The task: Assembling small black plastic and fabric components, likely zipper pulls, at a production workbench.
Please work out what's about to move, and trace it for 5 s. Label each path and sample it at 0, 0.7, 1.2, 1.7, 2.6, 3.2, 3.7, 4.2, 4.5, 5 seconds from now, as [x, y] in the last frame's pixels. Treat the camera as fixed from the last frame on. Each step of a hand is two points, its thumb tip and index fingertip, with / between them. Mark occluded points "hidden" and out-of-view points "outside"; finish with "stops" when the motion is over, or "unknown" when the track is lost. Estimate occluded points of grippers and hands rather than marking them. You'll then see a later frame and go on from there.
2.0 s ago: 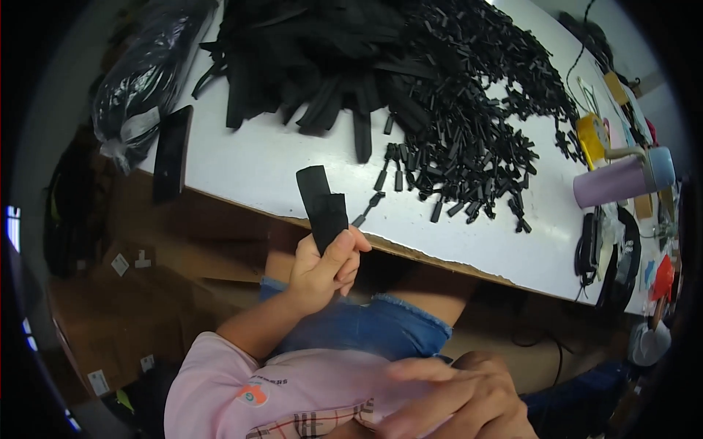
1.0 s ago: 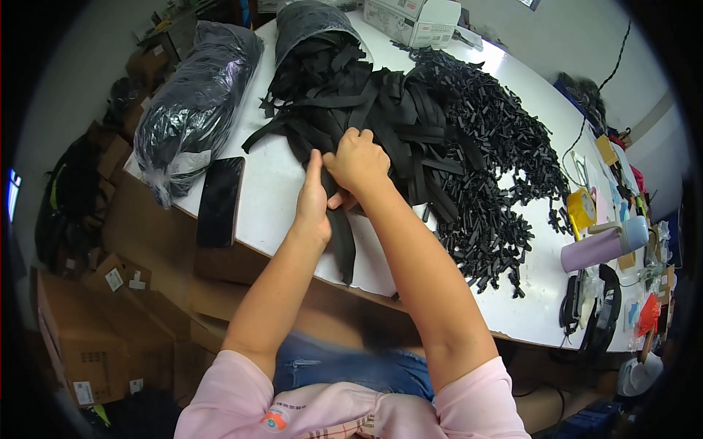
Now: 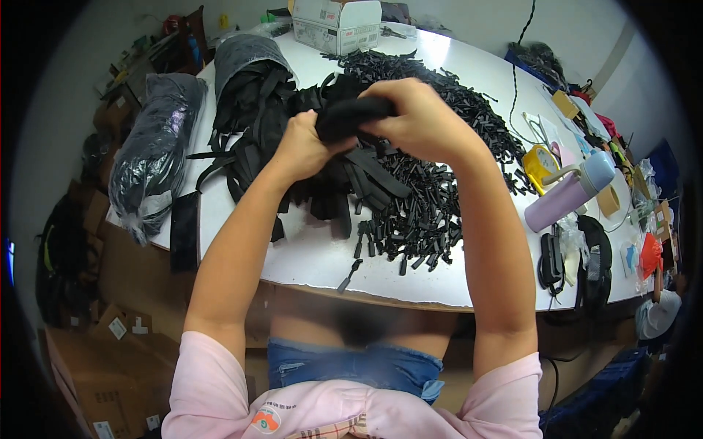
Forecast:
bundle of black zipper tapes: [343, 119] [335, 179] [338, 188] [224, 174] [368, 285] [374, 295] [367, 297] [358, 297] [361, 295] [370, 311]
left hand: [353, 146]/[345, 129] [347, 144]/[356, 140] [317, 137]/[335, 135] [189, 135]/[205, 129] [386, 301]/[391, 287] [373, 323]/[397, 305] [373, 324]/[386, 317] [361, 323]/[376, 280] [371, 314]/[386, 281] [378, 346]/[396, 328]
right hand: [370, 119]/[365, 108] [349, 211]/[380, 144] [363, 252]/[367, 202] [370, 182]/[379, 175] [376, 338]/[388, 297] [391, 309]/[391, 300] [392, 310]/[396, 302] [388, 323]/[387, 309] [379, 328]/[379, 316] [389, 309]/[392, 312]

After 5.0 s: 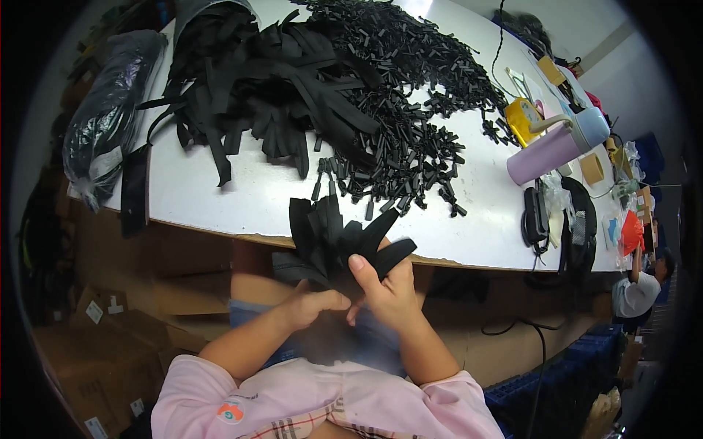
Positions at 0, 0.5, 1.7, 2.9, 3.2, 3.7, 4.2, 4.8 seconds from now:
bundle of black zipper tapes: [333, 263] [339, 263] [332, 279] [324, 271] [309, 233] [329, 226] [359, 246] [341, 236]
left hand: [344, 305]/[364, 283] [361, 306]/[367, 287] [304, 235]/[320, 240] [348, 310]/[353, 273] [333, 247]/[336, 233] [344, 262]/[344, 254] [352, 279]/[353, 250] [358, 243]/[358, 219]
right hand: [355, 261]/[359, 265] [349, 270]/[357, 260] [392, 277]/[391, 247] [360, 253]/[362, 220] [337, 294]/[346, 247] [356, 286]/[370, 253] [354, 265]/[354, 256] [360, 229]/[360, 218]

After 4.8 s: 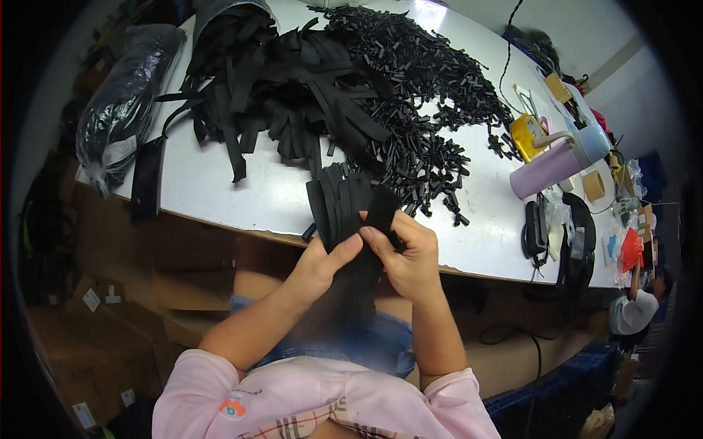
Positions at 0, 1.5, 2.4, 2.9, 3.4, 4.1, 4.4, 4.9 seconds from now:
bundle of black zipper tapes: [349, 236] [357, 297] [335, 249] [378, 250] [375, 256] [367, 271] [347, 280] [301, 232]
left hand: [366, 244]/[366, 221] [350, 338]/[373, 321] [345, 255]/[355, 227] [364, 282]/[365, 251] [361, 284]/[361, 248] [369, 319]/[374, 306] [353, 322]/[362, 313] [323, 255]/[330, 239]
right hand: [369, 230]/[369, 220] [362, 267]/[358, 234] [335, 320]/[326, 311] [359, 296]/[383, 271] [451, 317]/[462, 296] [383, 257]/[407, 212] [357, 290]/[363, 244] [330, 318]/[328, 303]

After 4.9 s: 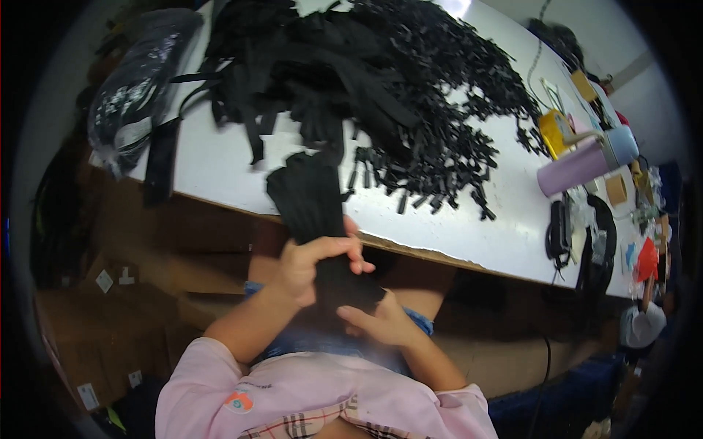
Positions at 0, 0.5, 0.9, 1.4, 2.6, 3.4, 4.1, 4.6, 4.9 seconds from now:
bundle of black zipper tapes: [319, 219] [360, 244] [363, 245] [335, 257] [350, 247] [338, 241] [340, 257] [334, 235] [354, 242]
black zipper slider with pull: hidden hidden [435, 218] [435, 218] [395, 257] [388, 261] [389, 269] hidden hidden
left hand: [341, 244]/[349, 227] [378, 277]/[382, 275] [381, 283]/[385, 270] [381, 284]/[385, 277] [384, 273]/[383, 257] [374, 267]/[378, 247] [373, 275]/[380, 258] [368, 262]/[369, 249] [376, 272]/[376, 254]
right hand: [345, 310]/[344, 294] [424, 204]/[454, 172] [393, 262]/[404, 240] [388, 283]/[388, 282] [397, 268]/[398, 255] [390, 271]/[392, 267] [386, 277]/[382, 273] [367, 298]/[372, 289] [387, 261]/[397, 238]

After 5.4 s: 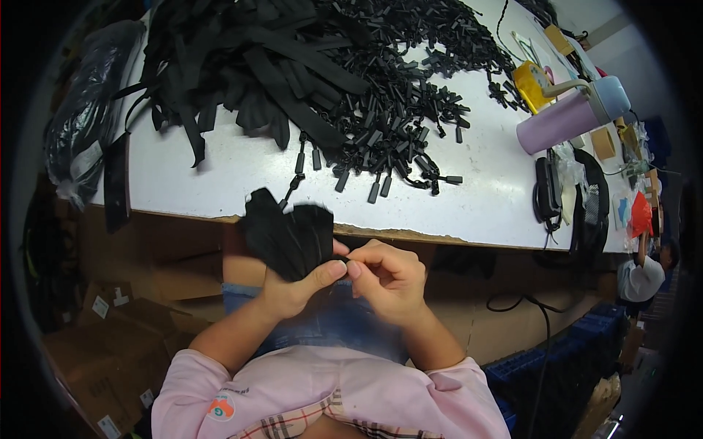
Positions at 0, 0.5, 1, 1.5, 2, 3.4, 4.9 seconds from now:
bundle of black zipper tapes: [294, 238] [304, 226] [308, 228] [312, 232] [293, 232] [301, 229] [299, 224]
black zipper slider with pull: [413, 183] [415, 184] [400, 194] [355, 241] [348, 231] [351, 253] hidden
left hand: [345, 269]/[345, 261] [341, 257]/[339, 245] [347, 255]/[343, 236] [349, 256]/[348, 238] [339, 254]/[339, 232] [341, 256]/[342, 238] [336, 252]/[340, 244]
right hand: [353, 263]/[349, 256] [433, 197]/[433, 182] [417, 204]/[418, 196] [361, 247]/[364, 238] [354, 252]/[359, 243] [350, 257]/[355, 250] [421, 216]/[418, 193]

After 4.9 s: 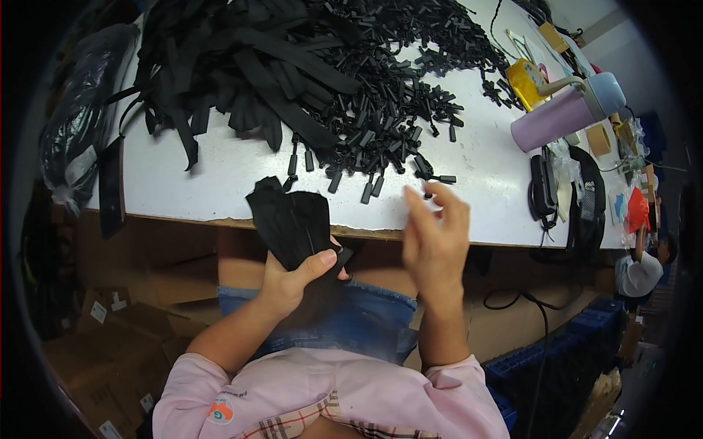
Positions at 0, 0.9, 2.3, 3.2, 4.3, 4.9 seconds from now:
bundle of black zipper tapes: [294, 226] [306, 240] [294, 244] [297, 226] [300, 224] [305, 238]
black zipper slider with pull: [427, 191] [338, 222] [345, 254] hidden hidden hidden
black zipper slider with pull: [443, 179] [443, 179] [443, 179] [443, 179] [440, 193] [356, 239]
left hand: [332, 254]/[336, 246] [347, 259]/[349, 244] [340, 261]/[341, 240] [335, 268]/[333, 237] [340, 251]/[335, 232] [349, 254]/[346, 240]
right hand: [418, 216]/[415, 194] [361, 256]/[362, 246] [349, 261]/[348, 258] [341, 270]/[347, 256] [437, 193]/[442, 194] [363, 246]/[367, 239]

